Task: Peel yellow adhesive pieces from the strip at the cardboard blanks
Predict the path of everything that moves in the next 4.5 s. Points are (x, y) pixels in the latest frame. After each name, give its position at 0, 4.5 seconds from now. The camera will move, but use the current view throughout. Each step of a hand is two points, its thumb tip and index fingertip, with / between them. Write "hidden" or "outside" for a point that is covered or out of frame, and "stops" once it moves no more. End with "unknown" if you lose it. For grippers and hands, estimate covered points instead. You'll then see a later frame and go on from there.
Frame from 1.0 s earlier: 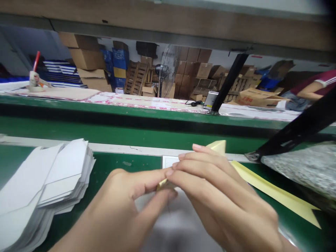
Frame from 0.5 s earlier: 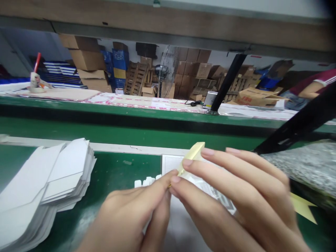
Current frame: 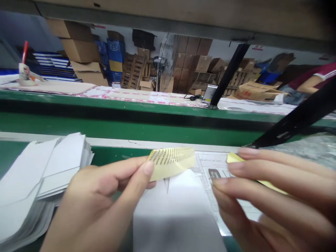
white cardboard blank: (176, 213) (239, 197)
right hand: (212, 190)/(216, 186) (252, 156)/(248, 155)

